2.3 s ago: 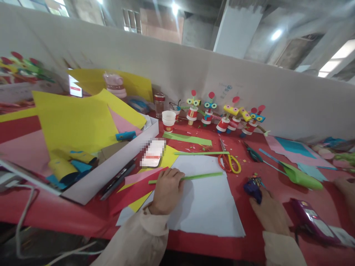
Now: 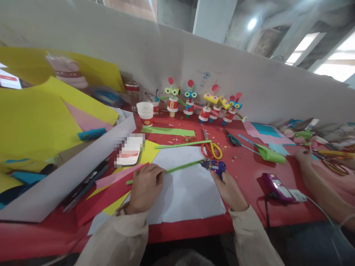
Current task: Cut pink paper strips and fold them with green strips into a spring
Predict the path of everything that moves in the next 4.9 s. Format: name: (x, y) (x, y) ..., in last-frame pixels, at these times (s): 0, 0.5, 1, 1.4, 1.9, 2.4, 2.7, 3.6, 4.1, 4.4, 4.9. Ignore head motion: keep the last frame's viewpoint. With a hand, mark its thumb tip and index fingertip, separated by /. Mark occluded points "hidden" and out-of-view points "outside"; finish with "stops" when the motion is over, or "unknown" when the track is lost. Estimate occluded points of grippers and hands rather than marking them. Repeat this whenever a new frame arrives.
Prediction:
narrow folded green paper strip: (168, 171) (168, 171) (169, 171) (169, 168) (197, 141) (194, 146) (193, 147) (182, 145) (183, 145) (189, 144) (189, 143)
dark blue glue gun: (216, 168) (218, 167) (224, 167) (241, 170) (241, 174) stops
left hand: (162, 173)/(166, 175) (162, 172)/(166, 175) (163, 173)/(166, 175) (158, 172)/(166, 174) (180, 145)/(184, 149) (182, 149)/(185, 151) (181, 148)/(185, 152) (174, 147)/(177, 149) (175, 145)/(178, 148) (177, 146)/(180, 150) (188, 148)/(190, 149)
right hand: (213, 172)/(212, 169) (215, 171)/(216, 168) (221, 172)/(222, 169) (243, 176)/(247, 169) (190, 142)/(188, 144) (187, 147)/(188, 153) (187, 148)/(187, 151) (201, 141)/(202, 143) (215, 137)/(218, 139) (193, 145)/(193, 143) (192, 144)/(192, 145)

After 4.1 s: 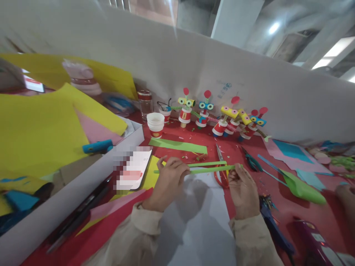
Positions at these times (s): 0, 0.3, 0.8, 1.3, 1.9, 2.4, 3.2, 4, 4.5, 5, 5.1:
narrow folded green paper strip: (195, 171) (203, 172) (204, 172) (187, 166) (195, 171) (187, 167) (202, 170) (184, 163) (187, 165) (194, 171) (191, 168)
left hand: (186, 171)/(190, 176) (189, 173)/(192, 178) (202, 179)/(204, 178) (183, 164)/(179, 168) (193, 169)/(190, 174) (184, 163)/(181, 168) (174, 158)/(171, 165) (175, 159)/(170, 165) (180, 163)/(175, 166) (188, 169)/(183, 172) (185, 166)/(178, 171)
right hand: (237, 166)/(239, 169) (208, 175)/(208, 170) (208, 174)/(207, 174) (223, 168)/(223, 169) (202, 174)/(198, 171) (217, 170)/(217, 168) (207, 168)/(209, 167) (220, 165)/(221, 166) (213, 167)/(213, 168) (197, 172)/(195, 173) (205, 170)/(204, 170)

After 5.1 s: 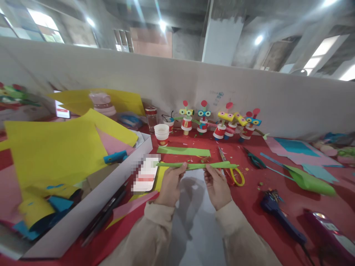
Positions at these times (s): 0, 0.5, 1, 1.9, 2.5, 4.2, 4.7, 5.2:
narrow folded green paper strip: (195, 166) (201, 170) (205, 164) (199, 172) (198, 172) (196, 175) (194, 174) (192, 173)
wide green paper piece: (184, 151) (184, 151) (184, 151) (184, 151) (184, 151) hidden (195, 130) (216, 180)
left hand: (189, 164)/(185, 169) (194, 166)/(190, 170) (174, 160)/(169, 166) (182, 175)/(187, 172) (181, 175)/(186, 177) (191, 178)/(195, 181) unknown
right hand: (208, 166)/(208, 168) (202, 169)/(201, 168) (221, 162)/(223, 163) (230, 174)/(231, 170) (237, 174)/(237, 167) unknown

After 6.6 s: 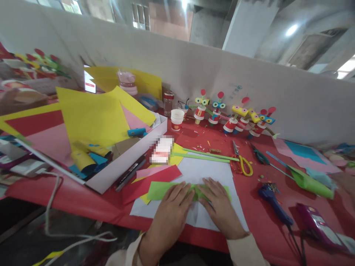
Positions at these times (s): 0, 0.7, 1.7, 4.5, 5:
wide green paper piece: (191, 192) (188, 194) (200, 139) hidden (205, 142)
large yellow paper sheet: (94, 118) (94, 118) (94, 118) (107, 134) (108, 126)
left hand: (186, 205)/(196, 195) (182, 190)/(186, 191) (166, 172)/(170, 176) (53, 114)/(56, 113) (68, 114)/(66, 116)
right hand: (201, 200)/(197, 187) (201, 197)/(199, 182) (213, 144)/(204, 140) (125, 117)/(122, 120) (129, 107)/(127, 110)

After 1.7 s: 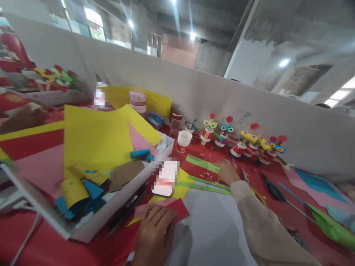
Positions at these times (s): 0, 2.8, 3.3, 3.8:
wide green paper piece: (207, 165) hidden (214, 168) (214, 168)
large yellow paper sheet: (99, 139) (112, 160) (115, 150) (118, 152)
left hand: (174, 216)/(179, 221) (58, 135)/(61, 133) (74, 136)/(70, 137) (79, 134)/(76, 136)
right hand: (222, 172)/(212, 166) (135, 143)/(131, 146) (141, 133)/(137, 135) (146, 135)/(140, 136)

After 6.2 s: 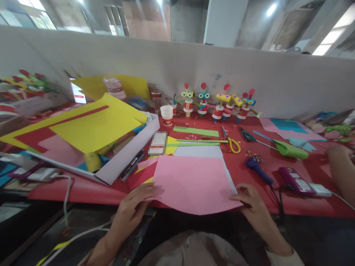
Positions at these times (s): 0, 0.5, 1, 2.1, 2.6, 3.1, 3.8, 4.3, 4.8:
pink paper sheet: (194, 183) (192, 171) (193, 172) (193, 174) (189, 172) (191, 171) (191, 168) (194, 170) (190, 171)
left hand: (147, 197)/(157, 194) (161, 163)/(159, 161) (161, 162)/(158, 158) (160, 163)/(160, 163) (164, 162)/(163, 164) (176, 169)/(168, 163) (189, 182)/(194, 168) (189, 181)/(192, 166) (173, 188)/(171, 169)
right hand: (238, 201)/(230, 197) (223, 168)/(224, 166) (222, 169)/(221, 166) (221, 167)/(222, 165) (220, 168)/(220, 166) (210, 173)/(217, 164) (194, 190)/(193, 173) (218, 178)/(221, 164) (203, 193)/(204, 175)

